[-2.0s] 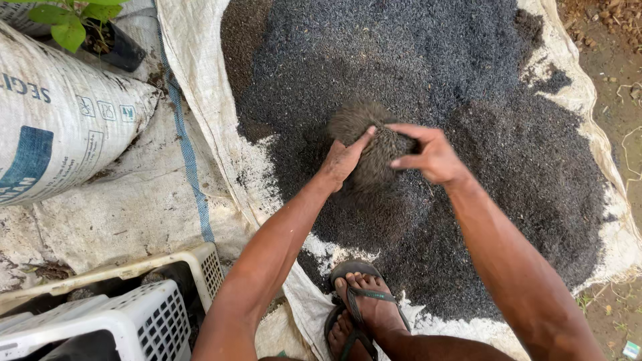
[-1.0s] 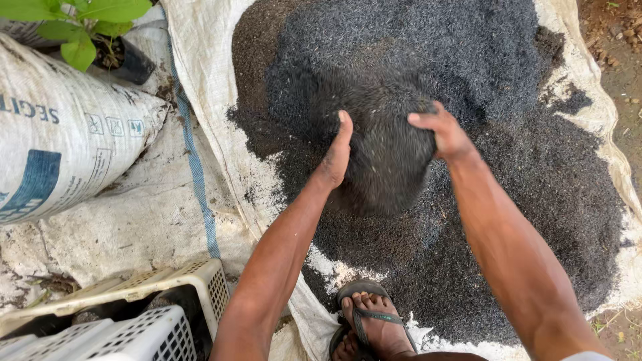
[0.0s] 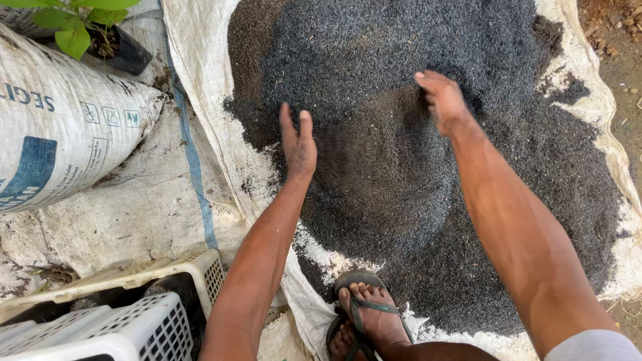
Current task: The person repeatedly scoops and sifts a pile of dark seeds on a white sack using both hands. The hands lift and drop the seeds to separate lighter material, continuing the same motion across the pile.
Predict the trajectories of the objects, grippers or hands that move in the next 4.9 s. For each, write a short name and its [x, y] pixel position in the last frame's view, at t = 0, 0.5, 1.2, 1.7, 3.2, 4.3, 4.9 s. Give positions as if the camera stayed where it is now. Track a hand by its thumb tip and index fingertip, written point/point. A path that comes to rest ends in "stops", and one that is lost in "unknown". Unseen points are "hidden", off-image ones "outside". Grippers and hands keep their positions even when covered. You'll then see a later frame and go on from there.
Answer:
pile of dark seeds: [373, 145] [387, 151] [375, 159] [374, 139] [342, 147] [375, 148] [350, 155]
left hand: [305, 114]/[286, 104] [340, 120]/[352, 132] [340, 144]/[340, 145] [358, 133]/[318, 117] [305, 148]/[271, 133] [366, 143]/[324, 124] [322, 164]/[288, 147]
right hand: [417, 77]/[426, 72] [432, 135]/[420, 129] [407, 145]/[397, 122] [403, 125]/[400, 109] [377, 140]/[386, 125] [397, 134]/[383, 124] [370, 202]/[385, 180]

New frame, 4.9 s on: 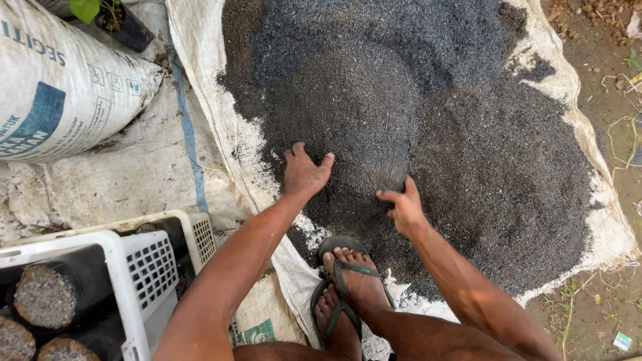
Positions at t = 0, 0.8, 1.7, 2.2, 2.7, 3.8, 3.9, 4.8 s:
pile of dark seeds: [356, 140] [353, 158] [347, 137] [347, 137] [347, 137] [345, 156] [342, 140] [372, 153]
left hand: [331, 156]/[299, 141] [312, 154]/[290, 145] [310, 155]/[296, 139] [311, 164]/[297, 149] [301, 141]/[293, 133] [275, 151]/[273, 151] [265, 151]/[266, 158] [325, 132]/[341, 132]
right hand: [380, 193]/[394, 172] [339, 214]/[338, 205] [339, 147]/[338, 144] [391, 141]/[389, 139] [311, 269]/[298, 239] [351, 203]/[342, 184] [382, 172]/[377, 161] [399, 147]/[387, 135]

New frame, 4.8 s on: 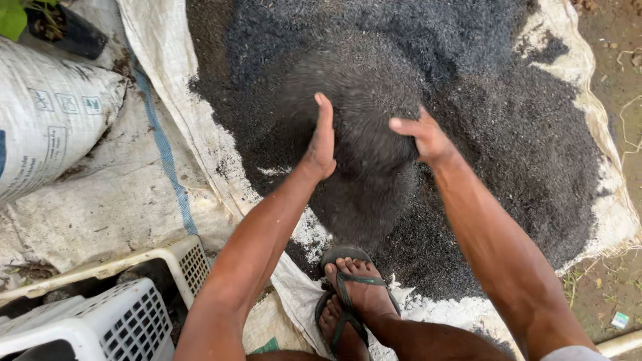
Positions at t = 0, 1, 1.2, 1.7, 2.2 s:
pile of dark seeds: [369, 130] [347, 133] [345, 133] [355, 145] [351, 129]
left hand: [318, 102]/[335, 102] [278, 119]/[258, 112] [296, 126]/[269, 114] [320, 112]/[346, 106] [344, 133]/[323, 124]
right hand: [397, 124]/[385, 109] [430, 88]/[428, 78] [405, 92]/[388, 91] [385, 153]/[375, 121] [385, 145]/[380, 116]

